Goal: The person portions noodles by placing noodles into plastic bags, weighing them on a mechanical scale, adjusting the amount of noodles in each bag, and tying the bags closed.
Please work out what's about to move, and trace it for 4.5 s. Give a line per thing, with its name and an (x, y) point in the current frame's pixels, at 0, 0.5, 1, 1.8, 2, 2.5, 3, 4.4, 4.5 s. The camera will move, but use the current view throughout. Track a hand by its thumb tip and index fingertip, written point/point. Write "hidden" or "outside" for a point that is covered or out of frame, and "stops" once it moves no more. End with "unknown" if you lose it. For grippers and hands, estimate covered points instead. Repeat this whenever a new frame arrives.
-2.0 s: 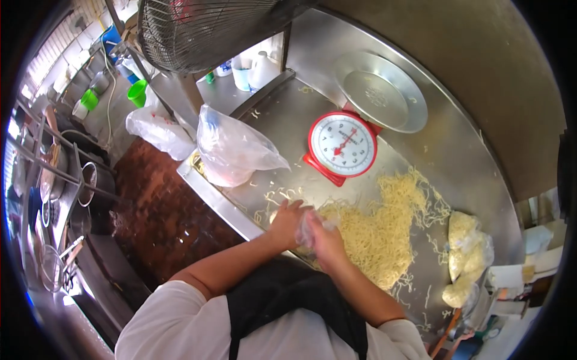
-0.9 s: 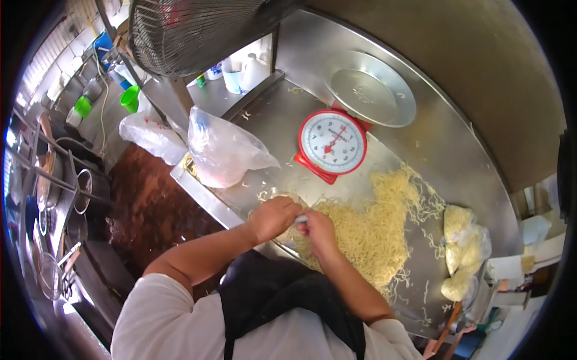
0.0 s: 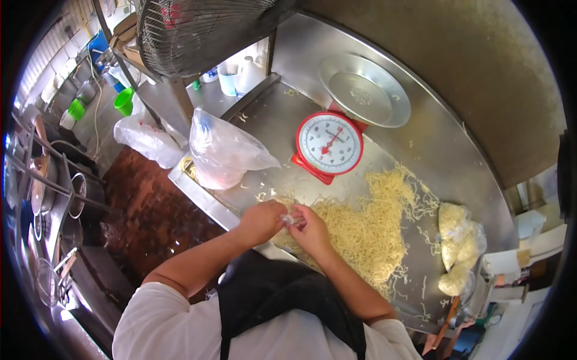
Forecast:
clear plastic bag of noodles: (284, 225) (284, 221) (289, 230) outside hidden hidden hidden hidden hidden
clear plastic bag of noodles: (454, 220) (454, 220) (454, 220) (454, 220) (454, 220) (454, 220) (454, 220) (456, 209) (451, 208)
left hand: (284, 222)/(284, 214) (295, 219)/(289, 224) (302, 238)/(299, 233) outside unknown
right hand: (289, 226)/(293, 208) (298, 226)/(298, 220) (307, 243)/(306, 241) (199, 348)/(197, 345) outside/(186, 359) (244, 338)/(244, 331) (334, 276)/(334, 271) (499, 206)/(497, 214) (511, 199)/(508, 207)

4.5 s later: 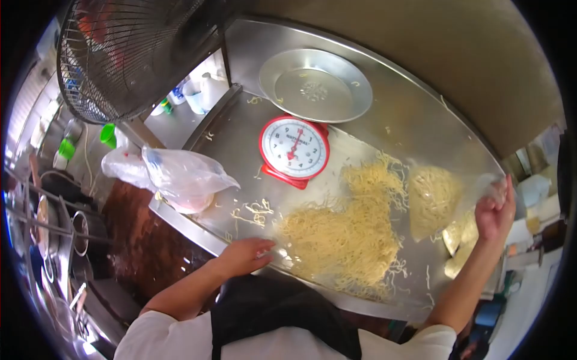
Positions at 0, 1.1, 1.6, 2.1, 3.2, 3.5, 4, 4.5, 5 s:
clear plastic bag of noodles: (437, 198) (322, 79) (326, 89) (326, 89) (327, 86) (327, 104) (332, 85) (339, 88) (330, 87)
handful of yellow noodles: hidden hidden hidden hidden hidden hidden (363, 30) outside hidden
left hand: (271, 260)/(272, 245) (238, 261)/(241, 245) (264, 265)/(267, 250) (265, 251)/(272, 238) (305, 59)/(308, 60) (329, 86)/(335, 82) (360, 45)/(356, 37) outside unknown
right hand: (508, 178)/(506, 189) (364, 14)/(345, 4) (416, 60)/(383, 56) (412, 109)/(421, 97) (351, 94)/(355, 93) (342, 90)/(342, 83) (367, 25)/(367, 23) (352, 59)/(357, 61) (349, 77)/(351, 83)

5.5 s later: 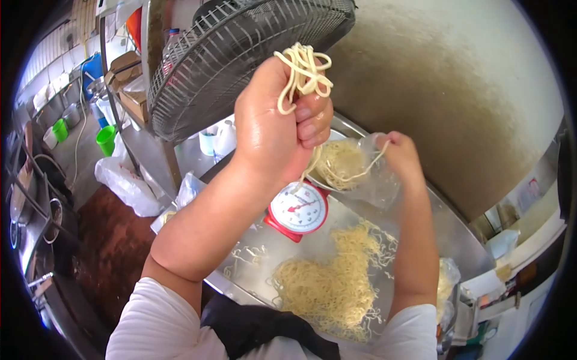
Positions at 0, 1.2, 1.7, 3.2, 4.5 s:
clear plastic bag of noodles: (347, 164) (339, 164) (346, 159) (352, 165) (390, 181)
small bunch of yellow noodles: hidden hidden hidden (363, 126) (409, 156)
left hand: (291, 57)/(312, 81) (351, 251)/(355, 240) (343, 177)/(344, 170) (365, 129)/(363, 139) (431, 99)/(421, 135)
right hand: (376, 138)/(380, 148) (359, 176)/(363, 165) (365, 168)/(363, 167) (371, 154)/(373, 148) (485, 129)/(462, 138)

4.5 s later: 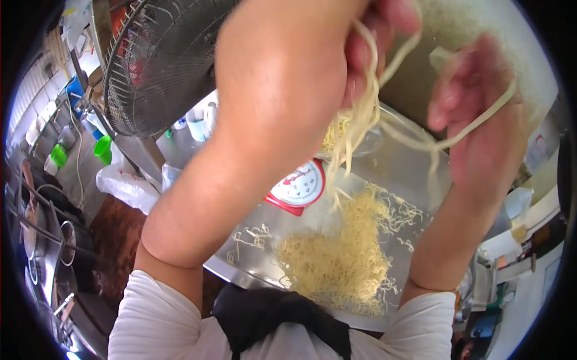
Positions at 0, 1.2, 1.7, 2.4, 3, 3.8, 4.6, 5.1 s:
clear plastic bag of noodles: (343, 133) (332, 127) (331, 130) (331, 130) (331, 130) (331, 130) (329, 120) (336, 133)
small bunch of yellow noodles: hidden hidden hidden (313, 216) (317, 233) (394, 181) hidden hidden
left hand: outside/(383, 54) (310, 126)/(306, 117) (290, 262)/(291, 257) (315, 222)/(322, 222) (304, 229)/(312, 230) (328, 125)/(329, 118) (303, 85)/(307, 89) (340, 109)/(335, 81)
right hand: (487, 44)/(457, 61) (367, 129)/(374, 121) (309, 255)/(312, 249) (296, 253)/(294, 243) (324, 238)/(314, 240) (399, 148)/(391, 178) (347, 101)/(346, 98) (369, 126)/(385, 105)

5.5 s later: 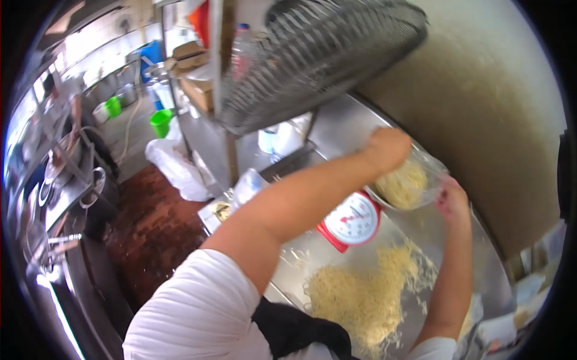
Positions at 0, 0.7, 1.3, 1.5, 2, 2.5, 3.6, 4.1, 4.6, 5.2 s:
clear plastic bag of noodles: (404, 182) (399, 249) (334, 297) (340, 296) (340, 308) (314, 293) (307, 286) (316, 292) (309, 296) (314, 296)
left hand: (396, 150)/(397, 149) (429, 207)/(425, 183) (327, 268)/(333, 241) (314, 313)/(334, 265) (343, 301)/(346, 304) (318, 253)/(321, 270) (322, 271)/(323, 271) (322, 294)/(332, 278) (320, 294)/(325, 280) (320, 288)/(325, 285)
right hand: (442, 184)/(441, 176) (498, 172)/(487, 163) (382, 287)/(384, 285) (388, 294)/(390, 291) (395, 291)/(393, 285) (307, 304)/(320, 283) (325, 269)/(317, 271) (333, 284)/(327, 287) (317, 304)/(312, 312) (326, 286)/(320, 293)

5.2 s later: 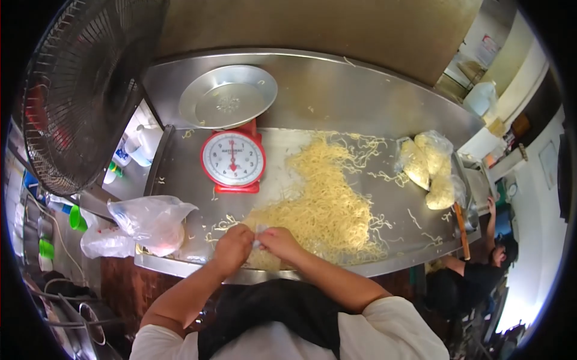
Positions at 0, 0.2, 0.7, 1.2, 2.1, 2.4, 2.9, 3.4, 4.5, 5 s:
clear plastic bag of noodles: (260, 252) (255, 251) (248, 249) (252, 248) (244, 246) (244, 259) outside hidden hidden hidden
left hand: (252, 243)/(253, 238) (248, 243)/(249, 228) (242, 250)/(245, 241) (249, 251)/(251, 254) (252, 254)/(250, 244) (255, 262)/(251, 269) outside unknown
right hand: (257, 237)/(260, 245) (259, 228)/(256, 235) (246, 247)/(245, 221) (249, 249)/(253, 244) (254, 253)/(256, 251) (257, 267)/(258, 266) (266, 289)/(271, 292) outside (374, 209)/(377, 199) (457, 186)/(470, 196)

